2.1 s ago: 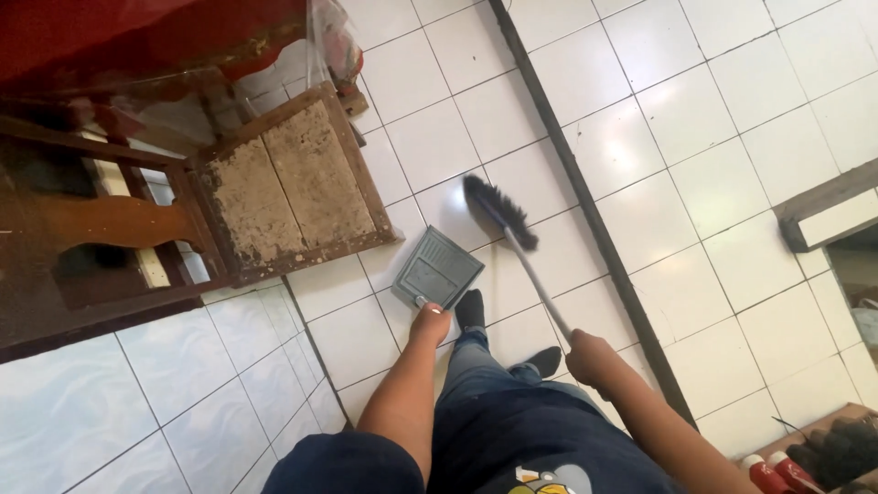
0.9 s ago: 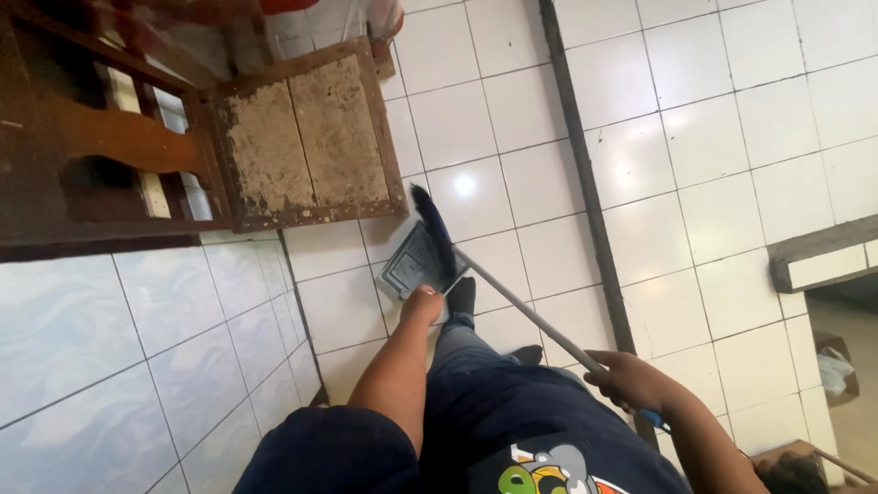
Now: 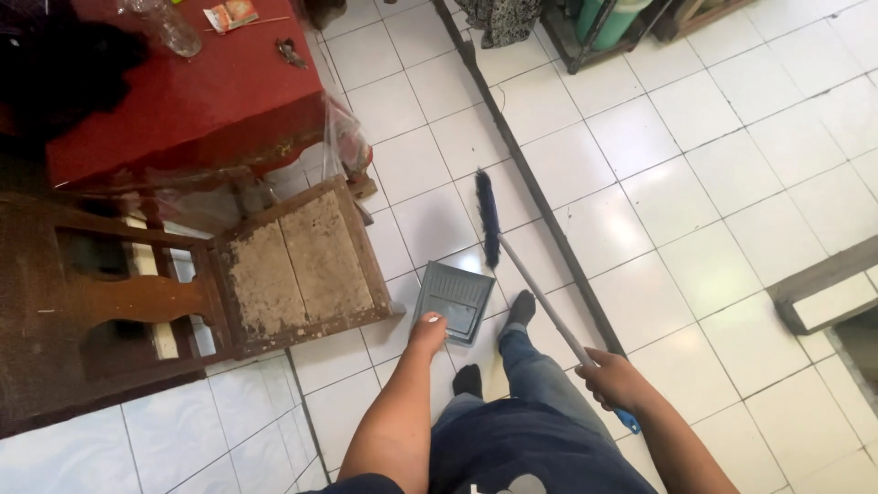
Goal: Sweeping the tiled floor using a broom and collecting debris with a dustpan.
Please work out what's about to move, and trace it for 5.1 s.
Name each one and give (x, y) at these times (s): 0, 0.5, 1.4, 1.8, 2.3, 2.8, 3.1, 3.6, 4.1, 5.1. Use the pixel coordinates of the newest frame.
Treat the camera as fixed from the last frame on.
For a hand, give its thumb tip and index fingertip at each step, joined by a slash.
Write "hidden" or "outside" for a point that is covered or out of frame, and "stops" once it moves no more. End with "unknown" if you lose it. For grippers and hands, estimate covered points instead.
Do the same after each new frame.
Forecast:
gray long-handled dustpan: (454, 301) (470, 223) (429, 125) (408, 92) (394, 36) outside outside (352, 5) (343, 10) (341, 19)
black-bristled broom: (535, 288) (555, 196) (508, 65) (472, 19) outside outside outside outside outside outside
left hand: (448, 322)/(447, 320) (468, 257)/(457, 259) (414, 141)/(408, 145) (396, 104)/(398, 114) (387, 55)/(386, 70) (377, 11)/(373, 23) (375, 15)/(372, 27) (360, 20)/(360, 32) stops
right hand: (582, 371)/(584, 353) (620, 262)/(613, 252) (552, 97)/(554, 105) (516, 44)/(518, 55) outside outside outside outside outside outside

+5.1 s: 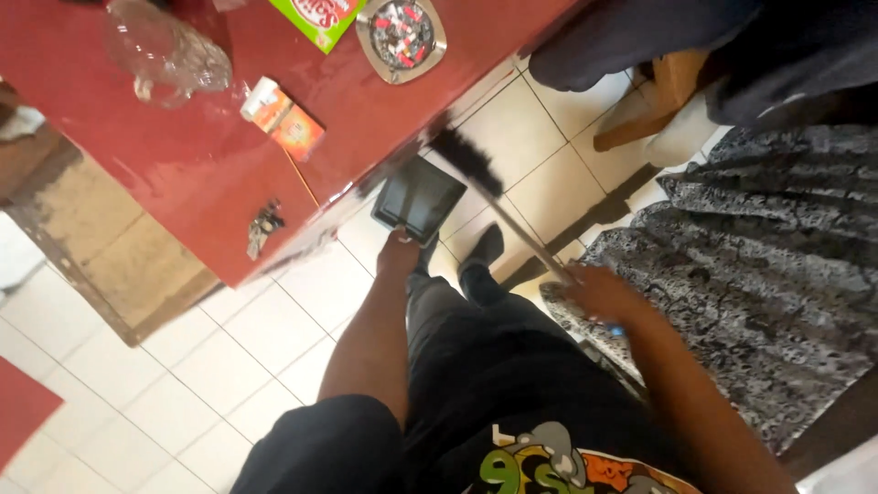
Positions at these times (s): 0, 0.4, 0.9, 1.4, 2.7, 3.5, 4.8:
gray long-handled dustpan: (418, 199) (399, 217) (379, 256) (338, 295) (389, 282) (482, 240) (442, 242)
black-bristled broom: (521, 233) (553, 218) (508, 265) (441, 297) (545, 281) (613, 303) (574, 279)
left hand: (415, 240)/(401, 227) (398, 262)/(390, 259) (378, 299)/(371, 292) (352, 332)/(346, 331) (391, 335)/(381, 336) (464, 288)/(455, 283) (446, 280)/(443, 275)
right hand: (559, 288)/(566, 263) (608, 284)/(603, 262) (585, 314)/(577, 298) (509, 338)/(507, 320) (583, 359)/(588, 330) (660, 397)/(656, 378) (640, 340)/(633, 323)

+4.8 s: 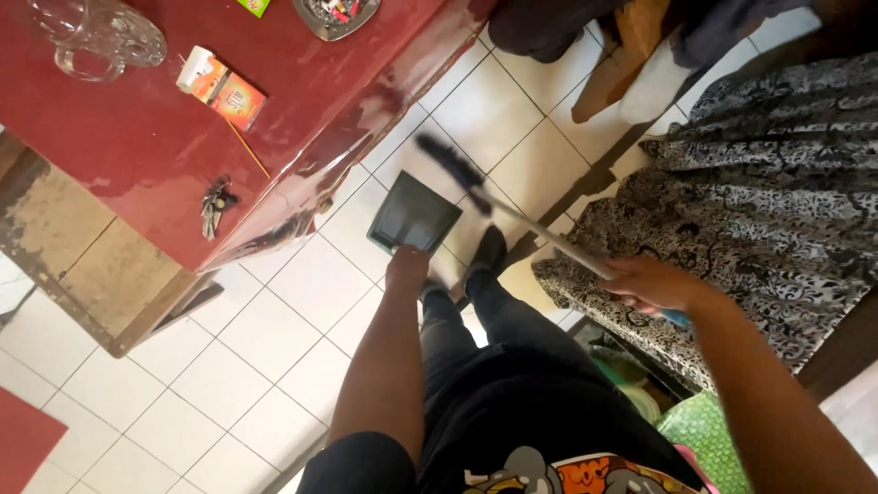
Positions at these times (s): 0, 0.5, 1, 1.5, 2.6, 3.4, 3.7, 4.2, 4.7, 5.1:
gray long-handled dustpan: (413, 217) (409, 229) (402, 239) (370, 253) (321, 312) (293, 365) (281, 390) (290, 395) (278, 388) (266, 386)
black-bristled broom: (542, 232) (553, 195) (533, 246) (482, 239) (411, 325) (323, 369) (259, 359) (239, 404) (211, 347) (194, 344)
left hand: (421, 254)/(418, 251) (406, 269)/(403, 266) (387, 280)/(380, 281) (376, 296)/(368, 295) (331, 346)/(328, 343) (314, 396)/(313, 390) (315, 416)/(315, 408) (329, 413)/(332, 413) (321, 409)/(330, 400) (296, 394)/(310, 387)
right hand: (613, 284)/(608, 272) (585, 272)/(591, 256) (626, 295)/(613, 276) (517, 294)/(524, 275) (491, 366)/(494, 358) (389, 386)/(387, 359) (317, 376)/(317, 356) (292, 411)/(295, 381) (236, 330)/(237, 314) (209, 324)/(212, 307)

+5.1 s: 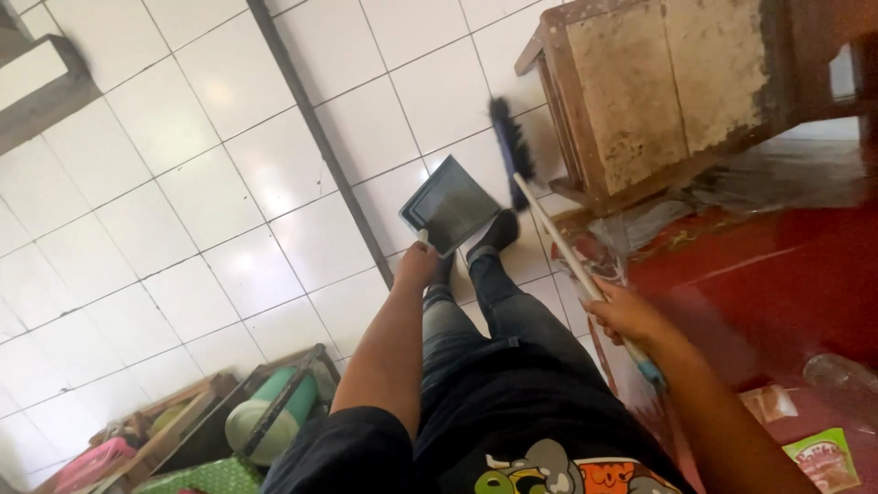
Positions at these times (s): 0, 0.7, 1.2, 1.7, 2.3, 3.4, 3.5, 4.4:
gray long-handled dustpan: (449, 206) (454, 194) (462, 173) (449, 157) (346, 34) outside outside outside
black-bristled broom: (556, 235) (565, 241) (582, 213) (579, 190) (494, 53) outside outside outside
left hand: (434, 246)/(429, 248) (450, 239)/(442, 238) (461, 215)/(446, 212) (413, 189)/(402, 197) (299, 68)/(302, 80) outside outside outside
right hand: (585, 307)/(584, 279) (614, 311)/(600, 285) (609, 269)/(601, 245) (627, 287)/(618, 255) (526, 130)/(521, 123) outside outside outside

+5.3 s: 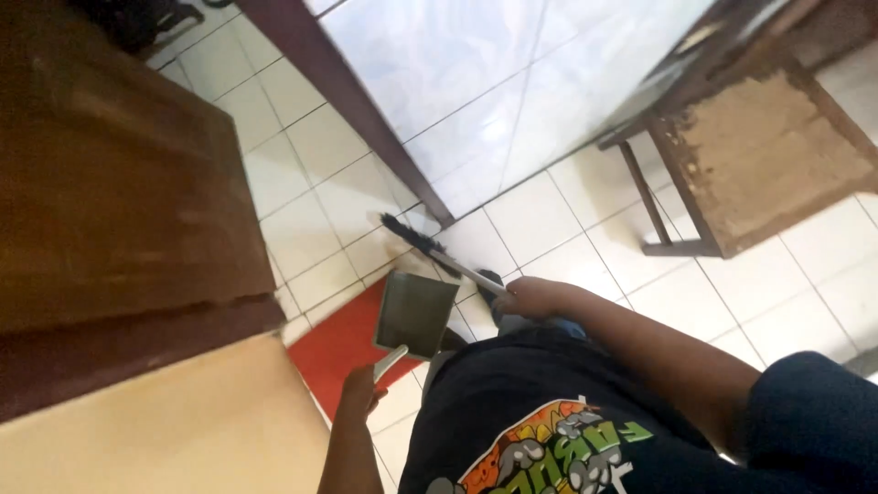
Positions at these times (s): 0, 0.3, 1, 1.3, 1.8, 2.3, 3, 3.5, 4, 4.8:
gray long-handled dustpan: (414, 316) (435, 301) (519, 286) (554, 275) (566, 273) (532, 280) (413, 376) (392, 392) (376, 394) (298, 291)
black-bristled broom: (466, 272) (516, 318) (691, 377) (665, 364) (703, 319) (676, 286) (564, 370) (510, 438) (440, 435) (362, 258)
left hand: (367, 362)/(374, 367) (382, 329)/(380, 346) (481, 300)/(478, 298) (517, 295)/(511, 292) (538, 318)/(525, 301) (506, 331)/(493, 327) (435, 402)/(416, 406) (400, 426)/(395, 430) (360, 416)/(359, 422) (280, 334)/(288, 340)
right hand: (501, 315)/(514, 310) (530, 369)/(537, 365) (676, 433)/(682, 426) (656, 407)/(656, 400) (708, 379)/(711, 367) (715, 345)/(713, 329) (584, 428)/(593, 407) outside outside/(482, 469) (411, 313)/(395, 289)

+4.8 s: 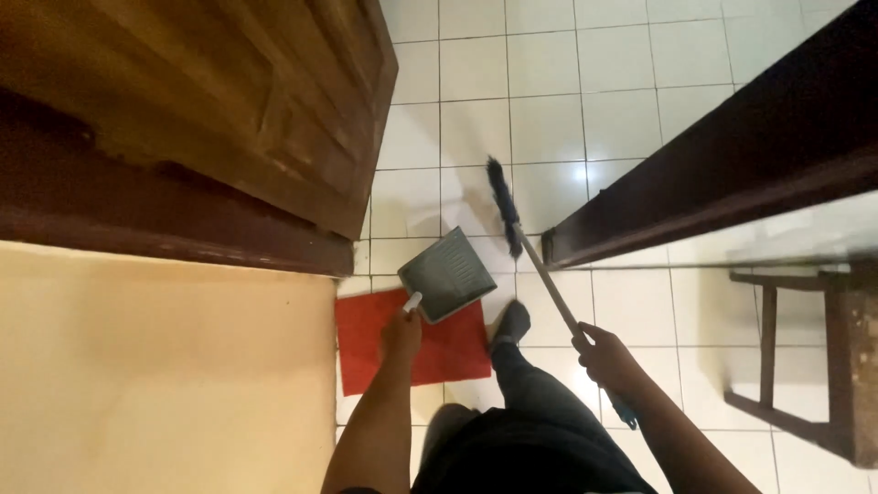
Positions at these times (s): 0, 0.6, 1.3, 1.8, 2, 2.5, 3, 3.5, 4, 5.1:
gray long-handled dustpan: (447, 276) (415, 196) (356, 147) (356, 159) (355, 154) (361, 170) (400, 152) (436, 132) (434, 137) (430, 99)
black-bristled broom: (549, 283) (540, 193) (426, 118) (408, 116) (407, 96) (405, 137) (458, 144) (521, 169) (526, 145) (536, 26)
left hand: (414, 309)/(410, 316) (381, 228)/(380, 234) (352, 169)/(354, 176) (352, 187)/(354, 192) (361, 190)/(362, 190) (361, 203)/(362, 198) (370, 162)/(367, 176) (412, 143)/(408, 153) (409, 153)/(407, 156) (419, 133)/(414, 139)
right hand: (580, 365)/(570, 331) (563, 250)/(569, 238) (459, 157)/(473, 155) (444, 135)/(455, 143) (445, 117)/(452, 120) (444, 155)/(446, 161) (477, 193)/(483, 189) (506, 215)/(511, 217) (527, 195)/(539, 197) (540, 78)/(552, 75)

